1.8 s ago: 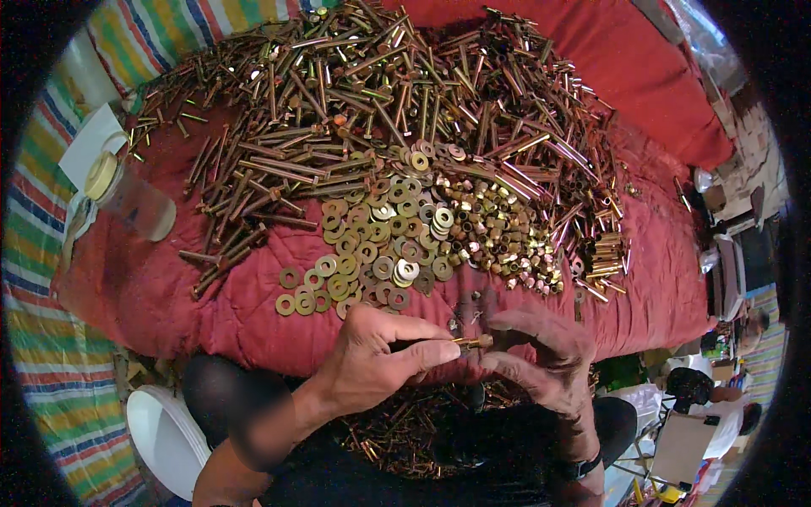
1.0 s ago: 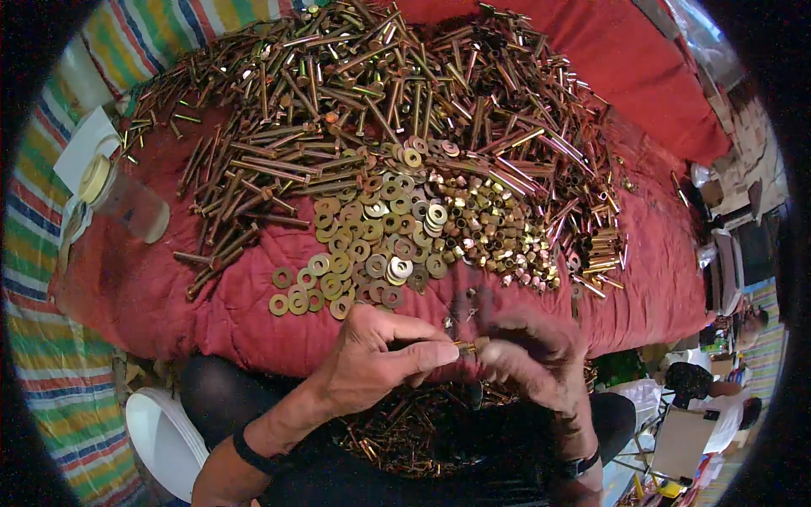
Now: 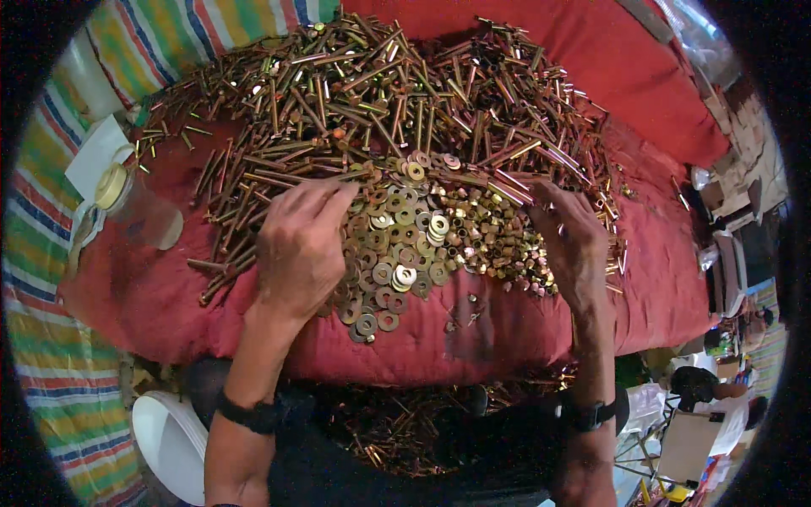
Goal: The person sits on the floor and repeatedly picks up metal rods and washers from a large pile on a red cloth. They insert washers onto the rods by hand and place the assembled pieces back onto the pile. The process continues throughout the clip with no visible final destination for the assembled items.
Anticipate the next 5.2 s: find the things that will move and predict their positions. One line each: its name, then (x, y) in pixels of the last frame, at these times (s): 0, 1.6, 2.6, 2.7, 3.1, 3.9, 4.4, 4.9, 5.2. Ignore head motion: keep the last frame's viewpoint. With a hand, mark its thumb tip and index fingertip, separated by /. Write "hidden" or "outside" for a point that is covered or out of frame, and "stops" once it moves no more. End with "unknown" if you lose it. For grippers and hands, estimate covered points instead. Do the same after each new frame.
long brass bolt: hidden (323, 256) (414, 307) (396, 293) (366, 288) (352, 353) (396, 310) (384, 296) (386, 297)
flat brass washer: hidden (422, 288) (409, 312) (391, 298) (362, 291) hidden hidden hidden hidden
brass sleeve tube: (522, 185) hidden (499, 269) (450, 286) (418, 276) (408, 295) (401, 308) (382, 297) (384, 298)
left hand: (333, 219)/(353, 185) (309, 271)/(312, 258) (396, 323)/(397, 309) (380, 311)/(381, 294) (352, 305)/(351, 289) (370, 285)/(418, 321) (394, 319)/(404, 302) (382, 305)/(395, 292) (385, 305)/(395, 292)
right hand: (538, 217)/(540, 190) (430, 301)/(436, 290) (529, 238)/(482, 228) (459, 278)/(459, 230) (436, 307)/(422, 272) (395, 382)/(364, 336) (469, 283)/(468, 261) (471, 281)/(459, 258) (475, 278)/(474, 256)

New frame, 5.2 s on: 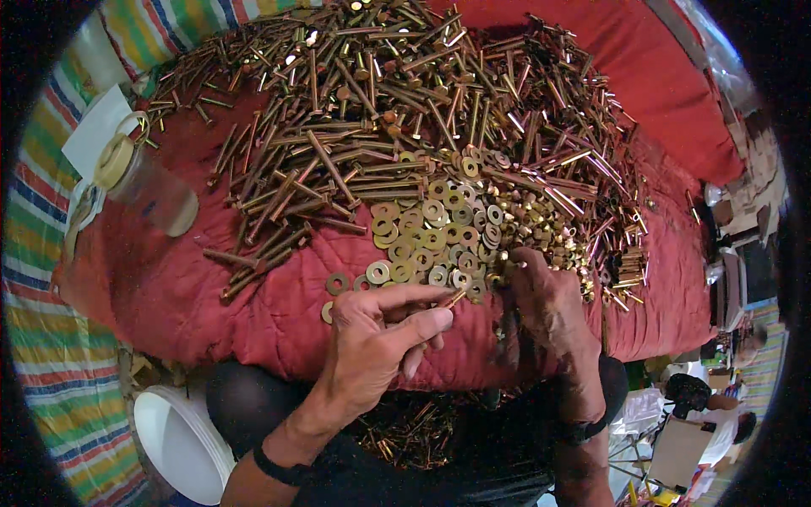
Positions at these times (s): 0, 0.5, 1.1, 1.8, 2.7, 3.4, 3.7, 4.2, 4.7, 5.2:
long brass bolt: (446, 303) (451, 299) (452, 314) (438, 327) (465, 366) (473, 360) (475, 360) (476, 362) (478, 362) (485, 360)
left hand: (448, 313)/(453, 298) (444, 309)/(446, 293) (445, 323)/(448, 306) (431, 332)/(432, 318) (459, 361)/(462, 374) (470, 369)/(466, 360) (468, 365)/(464, 369) (468, 364)/(467, 376) (468, 362)/(469, 373) (479, 365)/(481, 357)
right hand: (516, 281)/(516, 259) (575, 251)/(562, 239) (626, 431)/(619, 423) (592, 443)/(594, 422) (502, 373)/(499, 347) (496, 378)/(499, 342) (493, 374)/(496, 342) (497, 379)/(500, 343) (498, 373)/(500, 342) (531, 332)/(518, 350)

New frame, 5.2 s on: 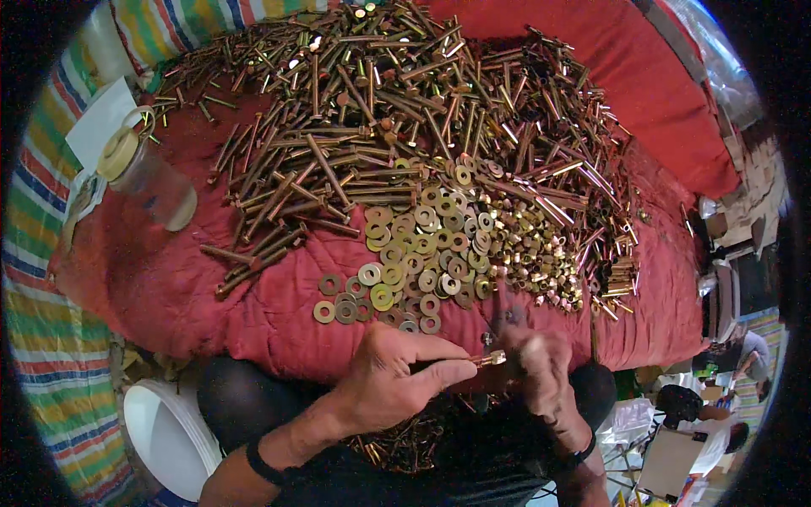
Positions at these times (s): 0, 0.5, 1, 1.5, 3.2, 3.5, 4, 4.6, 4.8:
long brass bolt: hidden hidden hidden hidden hidden hidden hidden (346, 183) (388, 243)
flat brass washer: hidden hidden hidden hidden hidden hidden hidden (462, 311) (481, 293)
left hand: (465, 367)/(468, 359) (460, 364)/(459, 364) (461, 367)/(462, 368) (460, 371)/(459, 374) (335, 235)/(349, 213) (308, 253)/(322, 227) (345, 250)/(348, 233) (346, 199)/(347, 193) (395, 250)/(401, 252)
right hand: (518, 337)/(505, 355) (482, 372)/(491, 340) (486, 374)/(503, 339) (484, 381)/(496, 345) (538, 275)/(535, 257) (475, 319)/(475, 284) (453, 333)/(445, 309) (469, 316)/(472, 311) (481, 297)/(481, 308)

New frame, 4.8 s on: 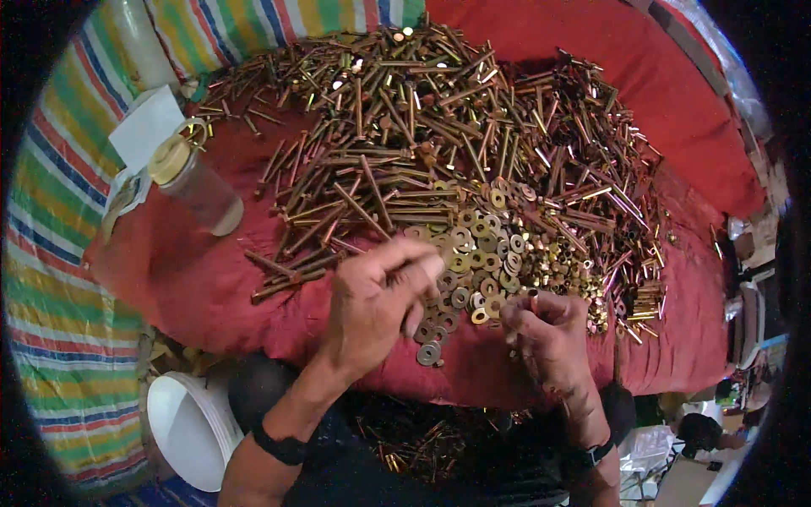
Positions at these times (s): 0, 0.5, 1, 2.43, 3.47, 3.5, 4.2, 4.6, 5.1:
long brass bolt: (424, 260) (470, 329) (470, 339) (478, 342) (478, 334) (477, 335) (478, 347) (481, 352) (481, 353)
flat brass washer: (509, 312) (487, 326) (477, 339) hidden hidden hidden hidden hidden hidden
brass sleeve tube: (532, 302) (506, 347) (509, 337) (489, 339) (487, 332) (487, 332) (483, 346) (486, 351) (488, 350)
small brass cone nut: hidden hidden hidden hidden (508, 331) (508, 331) (506, 343) (509, 350) (513, 347)
left hand: (431, 267)/(437, 269) (462, 341)/(471, 328) (467, 348)/(467, 333) (476, 343)/(479, 339) (471, 341)/(474, 338) (472, 341)/(474, 340) (470, 342)/(469, 357) (474, 351)/(473, 358) (473, 365)/(474, 352)
right hand: (510, 316)/(509, 325) (488, 362)/(495, 324) (522, 348)/(512, 320) (525, 329)/(523, 305) (521, 339)/(501, 318) (520, 339)/(503, 316) (509, 378)/(503, 330) (510, 367)/(508, 337) (505, 351)/(505, 335)

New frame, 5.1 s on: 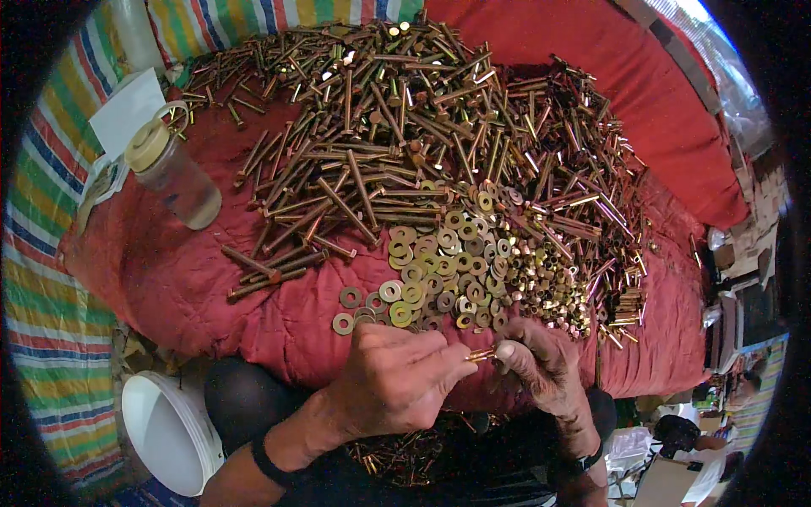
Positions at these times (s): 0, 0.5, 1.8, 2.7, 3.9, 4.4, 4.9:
long brass bolt: (469, 359) (467, 344) (475, 360) (420, 430) hidden hidden hidden
long brass bolt: hidden hidden hidden hidden (428, 286) (454, 283) (441, 287)
left hand: (460, 371)/(462, 358) (463, 357)/(460, 348) (468, 365)/(468, 361) (377, 281)/(400, 260) (419, 291)/(430, 293) (452, 307)/(455, 268) (445, 291)/(443, 245)
right hand: (491, 356)/(490, 339) (498, 357)/(504, 323) (483, 385)/(494, 346) (565, 247)/(568, 220) (479, 328)/(482, 304) (490, 339)/(486, 305) (478, 337)/(481, 312)

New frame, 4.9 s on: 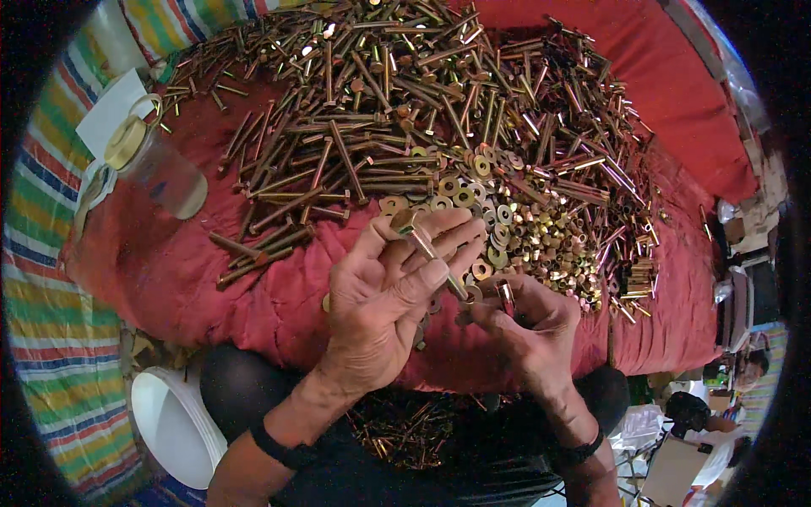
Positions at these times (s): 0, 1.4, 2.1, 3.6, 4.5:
long brass bolt: (433, 259) (464, 302) (490, 320) (478, 316) (488, 313)
flat brass washer: (471, 295) (495, 284) (492, 320) hidden hidden
brass sleeve tube: (507, 298) (519, 291) (551, 284) (498, 311) (493, 308)
left hand: (438, 263)/(434, 213) (449, 321)/(442, 321) (472, 334)/(460, 333) (471, 329)/(478, 315) (493, 327)/(494, 296)
right hand: (480, 313)/(483, 286) (503, 306)/(506, 276) (592, 245)/(550, 245) (548, 296)/(554, 282) (533, 292)/(551, 290)

